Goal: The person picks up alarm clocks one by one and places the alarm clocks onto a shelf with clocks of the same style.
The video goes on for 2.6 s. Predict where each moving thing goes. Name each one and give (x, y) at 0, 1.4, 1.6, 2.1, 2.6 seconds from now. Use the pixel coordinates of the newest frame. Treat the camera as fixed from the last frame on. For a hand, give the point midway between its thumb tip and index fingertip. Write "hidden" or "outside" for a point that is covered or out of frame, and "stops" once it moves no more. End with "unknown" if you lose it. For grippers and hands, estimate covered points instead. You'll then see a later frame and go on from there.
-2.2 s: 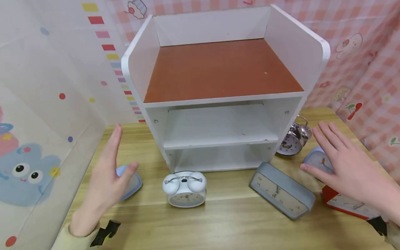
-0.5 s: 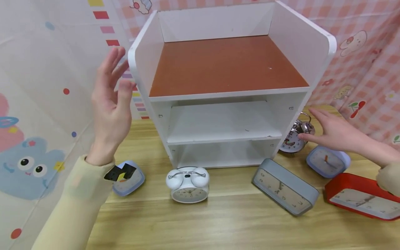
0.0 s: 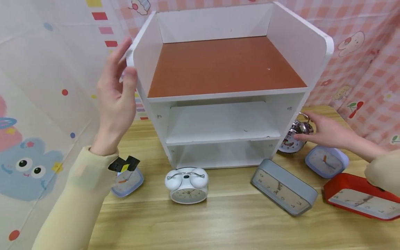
silver twin-bell alarm clock: (293, 138) (293, 139) (293, 139) (304, 130) (316, 124)
right hand: (291, 124) (288, 132) (288, 133) (303, 124) (319, 117)

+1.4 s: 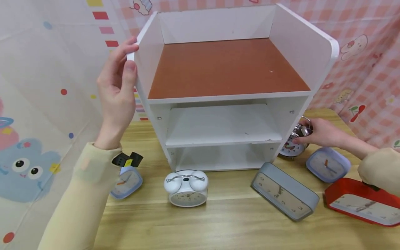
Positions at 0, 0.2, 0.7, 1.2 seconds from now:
silver twin-bell alarm clock: (294, 142) (294, 142) (306, 133) (318, 127)
right hand: (289, 135) (290, 135) (305, 127) (321, 120)

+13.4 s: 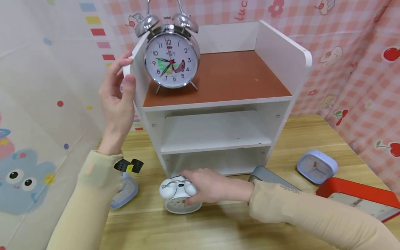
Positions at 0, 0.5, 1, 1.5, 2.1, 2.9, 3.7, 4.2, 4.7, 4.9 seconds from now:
white twin-bell alarm clock: (181, 195) (181, 195) (182, 194) (192, 186) (208, 169) (228, 139) (256, 94) (260, 75) (263, 56) (261, 58)
right hand: (183, 188) (183, 188) (183, 186) (192, 177) (208, 161) (231, 133) (264, 87) unknown

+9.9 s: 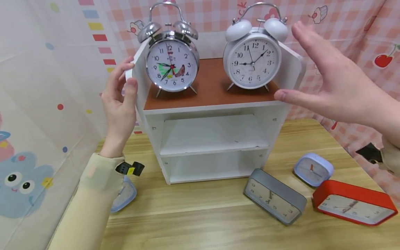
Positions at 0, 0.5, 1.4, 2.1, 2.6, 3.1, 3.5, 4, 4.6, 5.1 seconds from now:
right hand: (280, 66) (277, 105) (261, 146) (253, 163) (252, 171) (253, 177) (259, 181) (265, 187) (268, 187) (264, 184)

